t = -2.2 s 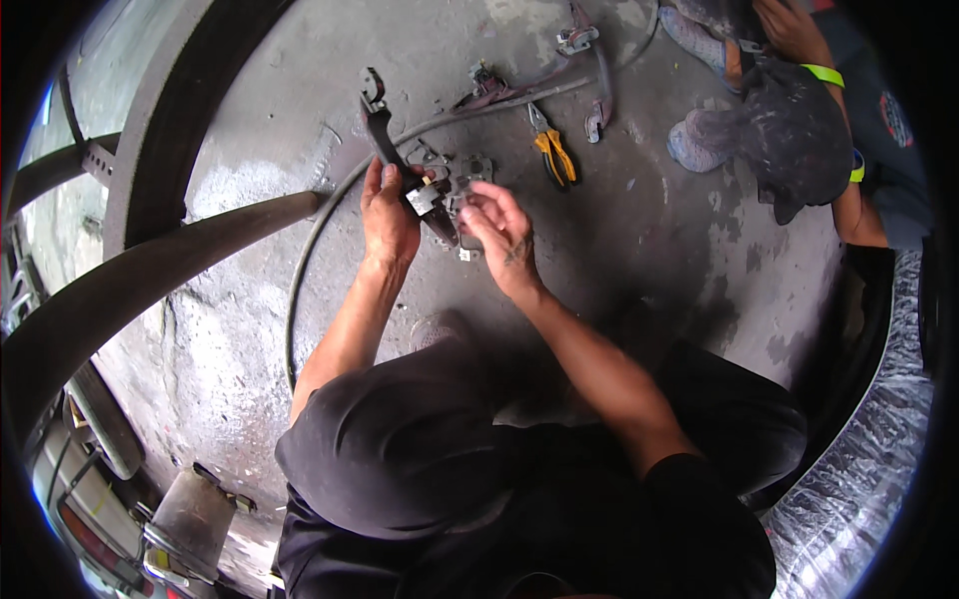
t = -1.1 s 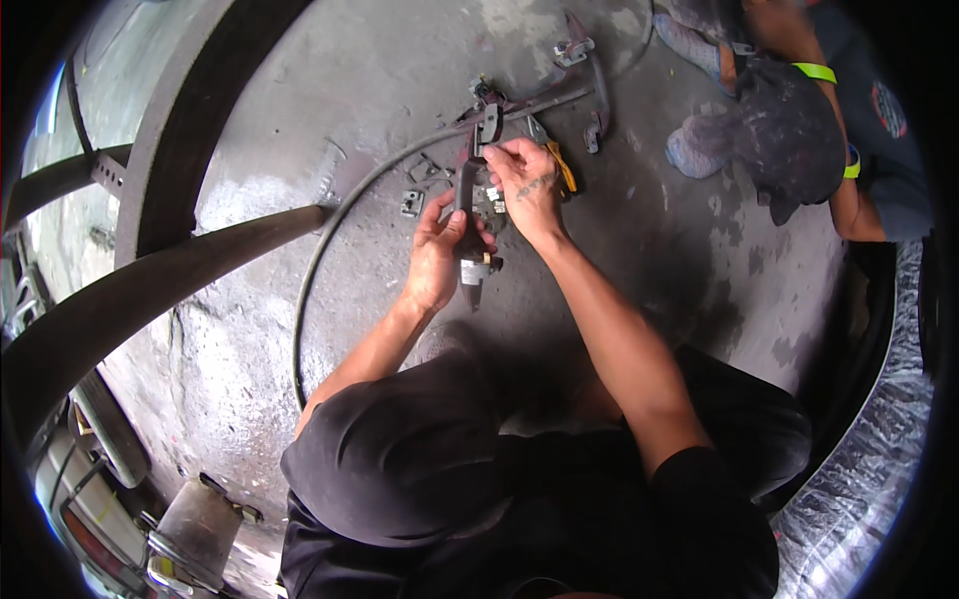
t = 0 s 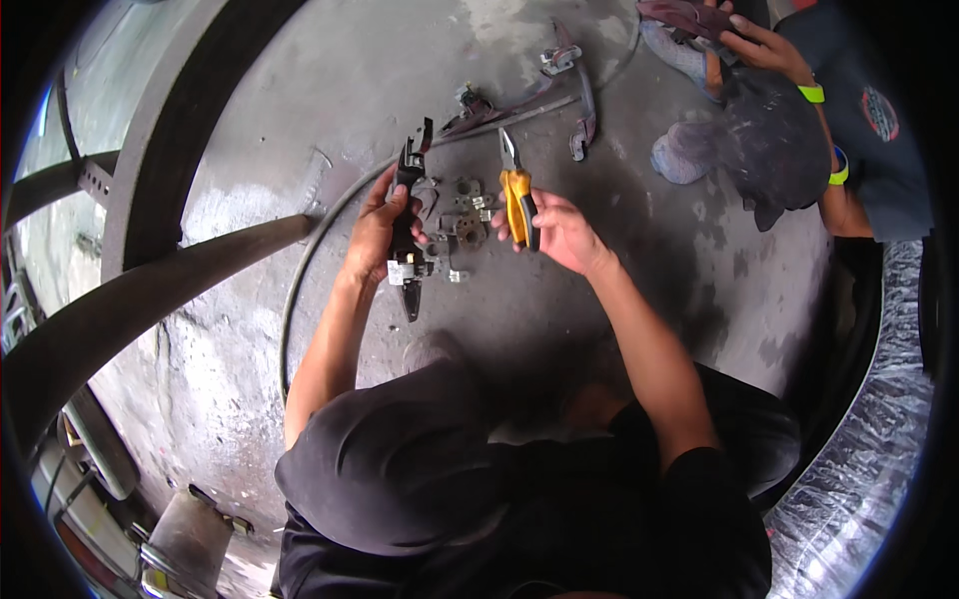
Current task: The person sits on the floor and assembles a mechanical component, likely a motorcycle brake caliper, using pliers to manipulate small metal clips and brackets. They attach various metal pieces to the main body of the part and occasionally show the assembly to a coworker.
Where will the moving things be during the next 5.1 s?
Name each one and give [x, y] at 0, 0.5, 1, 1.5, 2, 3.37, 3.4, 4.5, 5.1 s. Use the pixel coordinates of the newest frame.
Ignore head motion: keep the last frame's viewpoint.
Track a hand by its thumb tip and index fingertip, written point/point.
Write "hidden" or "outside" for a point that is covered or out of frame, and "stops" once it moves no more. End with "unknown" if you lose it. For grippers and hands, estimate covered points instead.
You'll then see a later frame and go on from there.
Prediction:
dark maroon car door handle assembly: [406, 217] [386, 210] [385, 205] [380, 204] [383, 202] [387, 196] [386, 200] [412, 204] [412, 216]
yellow-handled pliers: [515, 189] [489, 219] [487, 243] [486, 254] [484, 257] [480, 261] [479, 265] [463, 252] [493, 248]
left hand: [404, 187]/[404, 165] [378, 176]/[387, 160] [376, 174]/[392, 155] [370, 179]/[386, 153] [372, 181]/[388, 154] [374, 178]/[388, 144] [373, 178]/[387, 144] [406, 188]/[422, 146] [405, 205]/[420, 159]
right hand: [534, 212]/[505, 197] [496, 266]/[464, 233] [499, 284]/[458, 252] [493, 298]/[445, 264] [489, 302]/[447, 269] [507, 311]/[452, 278] [509, 312]/[453, 280] [511, 293]/[443, 254] [507, 287]/[460, 271]

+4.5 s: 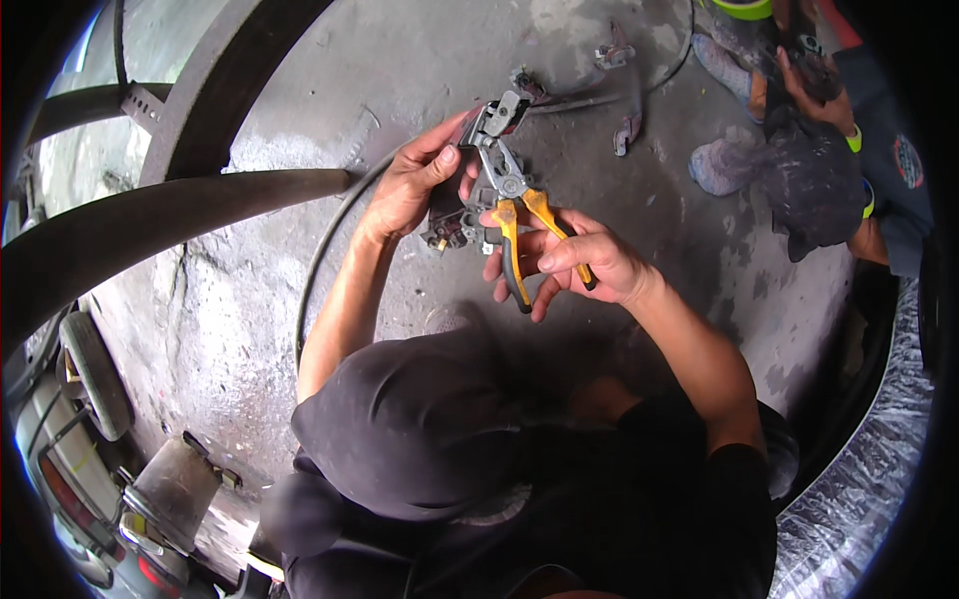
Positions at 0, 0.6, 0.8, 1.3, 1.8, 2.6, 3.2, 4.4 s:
dark maroon car door handle assembly: [462, 168] [459, 179] [458, 181] [455, 172] [465, 173] [465, 181] [463, 189] [449, 202]
yellow-handled pliers: [520, 207] [537, 211] [537, 214] [533, 208] [522, 209] [527, 221] [546, 202] [546, 194]
left hand: [460, 150]/[478, 115] [456, 167]/[473, 128] [454, 168]/[467, 128] [457, 149]/[475, 120] [462, 155]/[477, 120] [474, 148]/[488, 129] [487, 154]/[488, 149] [421, 130]/[452, 149]
right hand: [552, 261]/[487, 218] [547, 257]/[501, 237] [552, 258]/[512, 240] [558, 247]/[517, 219] [559, 250]/[492, 222] [541, 243]/[497, 234] [557, 225]/[553, 188] [473, 242]/[464, 214]

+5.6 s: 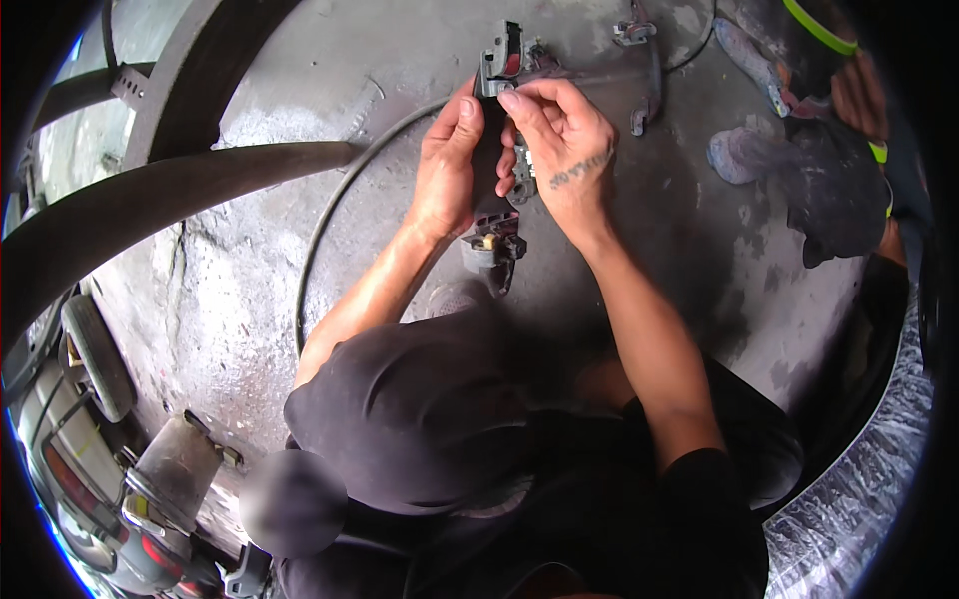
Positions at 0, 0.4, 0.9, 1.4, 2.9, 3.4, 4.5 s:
dark maroon car door handle assembly: [489, 157] [494, 167] [496, 168] [498, 176] stops
left hand: [467, 96]/[500, 75] [477, 104]/[507, 85] [482, 107]/[507, 86] [483, 112]/[513, 92] [501, 124]/[506, 100] [495, 123]/[508, 106] [479, 122]/[504, 117]
right hand: [507, 100]/[510, 105] [516, 101]/[517, 105] [523, 100]/[519, 109] [513, 105]/[515, 117] [526, 112]/[526, 115] [526, 112]/[529, 114] [525, 138]/[520, 123]

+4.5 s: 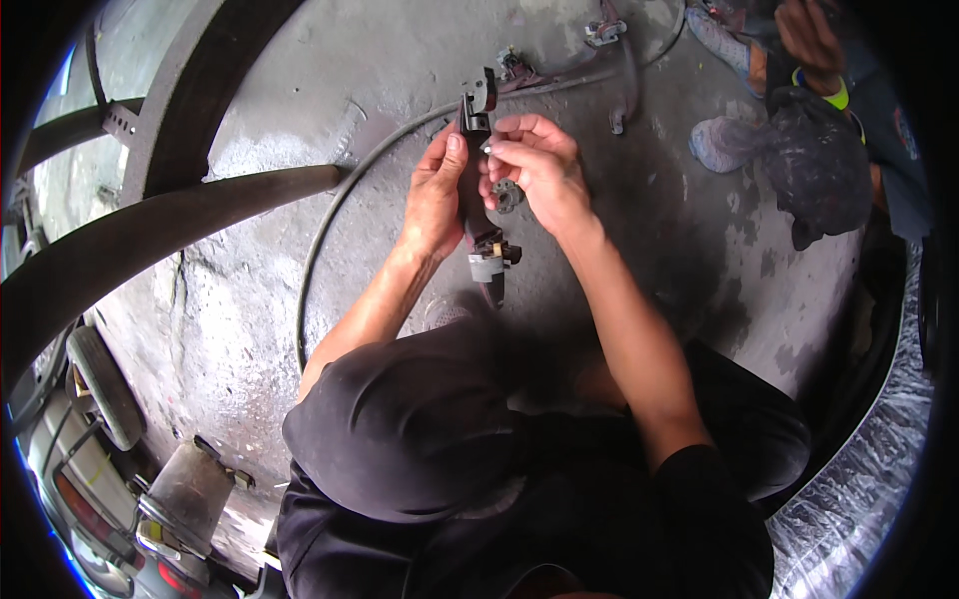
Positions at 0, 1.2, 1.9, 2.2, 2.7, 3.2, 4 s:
dark maroon car door handle assembly: [475, 187] [471, 204] [463, 206] [460, 206] [450, 209] [459, 214] [452, 224]
left hand: [455, 136]/[480, 128] [475, 146]/[486, 135] [469, 144]/[494, 141] [477, 150]/[490, 137] [466, 148]/[484, 151] [473, 147]/[488, 155] [471, 160]/[481, 167]
right hand: [501, 148]/[496, 133] [500, 140]/[494, 138] [513, 133]/[514, 105] [528, 115]/[519, 104] [512, 122]/[507, 112] [524, 118]/[511, 114] [507, 142]/[502, 122]

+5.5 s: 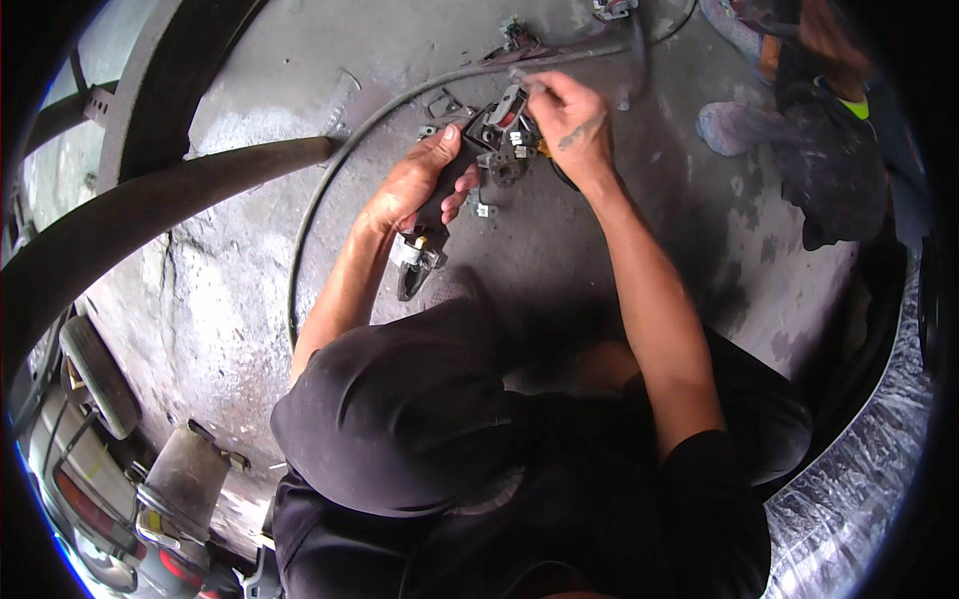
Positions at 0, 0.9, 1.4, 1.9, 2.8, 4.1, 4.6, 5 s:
dark maroon car door handle assembly: [448, 183] [457, 175] [471, 179] [471, 182] [471, 183] [483, 155] [479, 155] [485, 145]
left hand: [452, 120]/[475, 156] [448, 106]/[478, 125] [483, 115]/[492, 127] [481, 111]/[495, 130] [493, 112]/[500, 134] [492, 129]/[481, 105] [485, 128]/[484, 103] [495, 133]/[489, 108]
right hand: [535, 86]/[528, 80] [491, 116]/[494, 100] [504, 120]/[499, 99] [511, 115]/[506, 98] [514, 125]/[517, 112] [512, 122]/[509, 121] [511, 127]/[511, 123] [528, 117]/[524, 105]

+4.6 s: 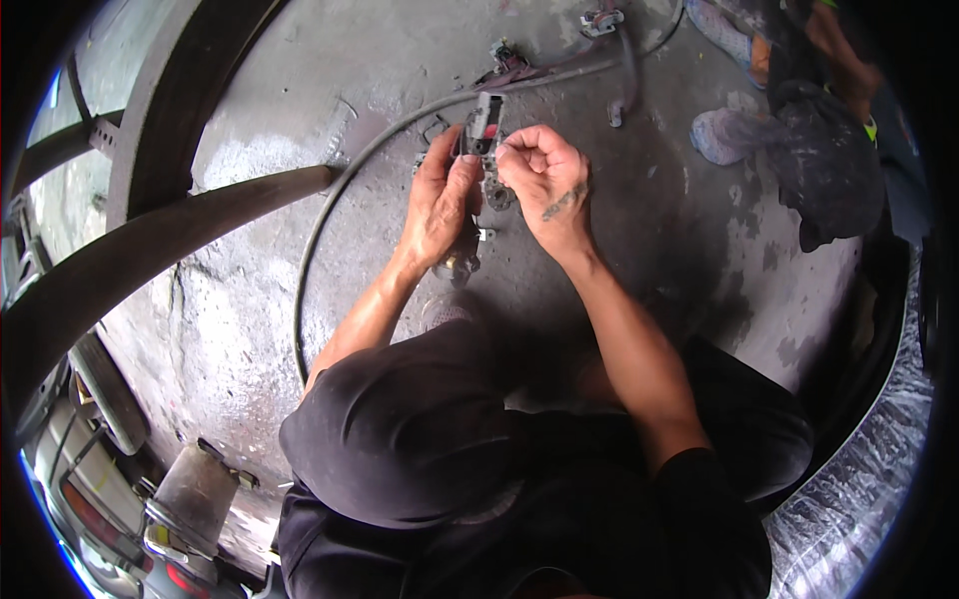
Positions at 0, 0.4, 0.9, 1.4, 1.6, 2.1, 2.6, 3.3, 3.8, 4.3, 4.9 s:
dark maroon car door handle assembly: [472, 183] [477, 172] [476, 188] [481, 209] [473, 213] [457, 228] [457, 229] [448, 224] [446, 187] [461, 137] [652, 65]
left hand: [477, 156]/[476, 130] [486, 161]/[481, 135] [487, 163]/[480, 152] [495, 154]/[485, 135] [492, 149]/[491, 128] [493, 162]/[490, 136] [499, 182]/[489, 144] [482, 173]/[475, 140] [421, 130]/[447, 124] [396, 112]/[417, 104] [452, 153]/[461, 148]
right hand: [502, 154]/[502, 150] [518, 143]/[514, 131] [530, 147]/[517, 132] [516, 155]/[521, 126] [515, 143]/[515, 127] [529, 123]/[532, 120] [534, 140]/[536, 136] [533, 152]/[529, 151] [452, 241]/[434, 220] [499, 206]/[504, 168] [657, 83]/[650, 90]

